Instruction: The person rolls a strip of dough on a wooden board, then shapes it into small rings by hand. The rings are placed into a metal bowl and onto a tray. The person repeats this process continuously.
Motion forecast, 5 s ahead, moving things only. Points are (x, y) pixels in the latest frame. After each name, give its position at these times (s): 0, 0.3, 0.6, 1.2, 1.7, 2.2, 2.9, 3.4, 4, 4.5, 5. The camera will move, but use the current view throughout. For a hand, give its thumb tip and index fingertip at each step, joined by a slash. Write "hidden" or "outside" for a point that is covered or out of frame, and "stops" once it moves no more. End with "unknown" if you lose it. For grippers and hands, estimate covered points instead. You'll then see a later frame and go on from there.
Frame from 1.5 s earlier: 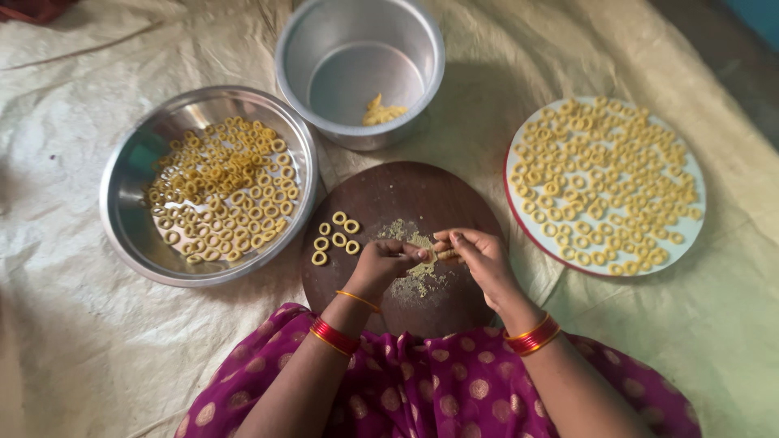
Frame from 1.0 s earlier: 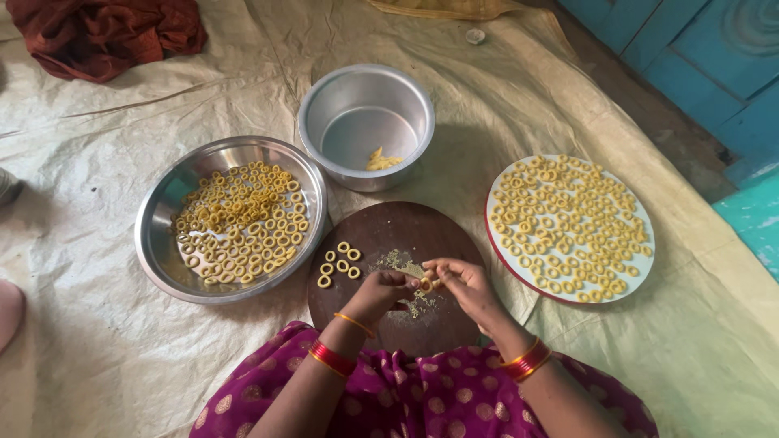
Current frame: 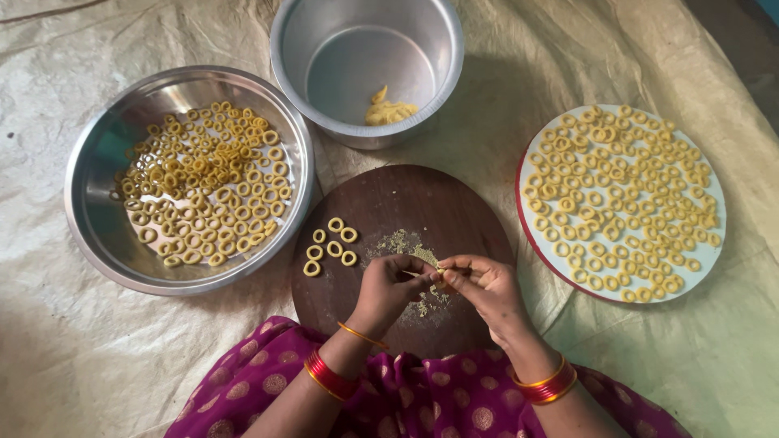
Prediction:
left hand: (432, 276)/(432, 273) (428, 268)/(432, 266) (434, 278)/(433, 272) (430, 278)/(428, 273) (429, 272)/(430, 266) (438, 277)/(435, 267) (434, 280)/(429, 271) (431, 282)/(431, 281) (428, 276)/(431, 280) (427, 281)/(427, 280) (334, 248)/(330, 244)
right hand: (449, 275)/(442, 263) (450, 274)/(445, 265) (447, 280)/(443, 261) (448, 276)/(442, 263) (448, 278)/(444, 271) (455, 264)/(442, 269) (443, 279)/(439, 265) (443, 280)/(439, 268) (443, 278)/(435, 264) (449, 271)/(439, 262) (462, 262)/(451, 259)

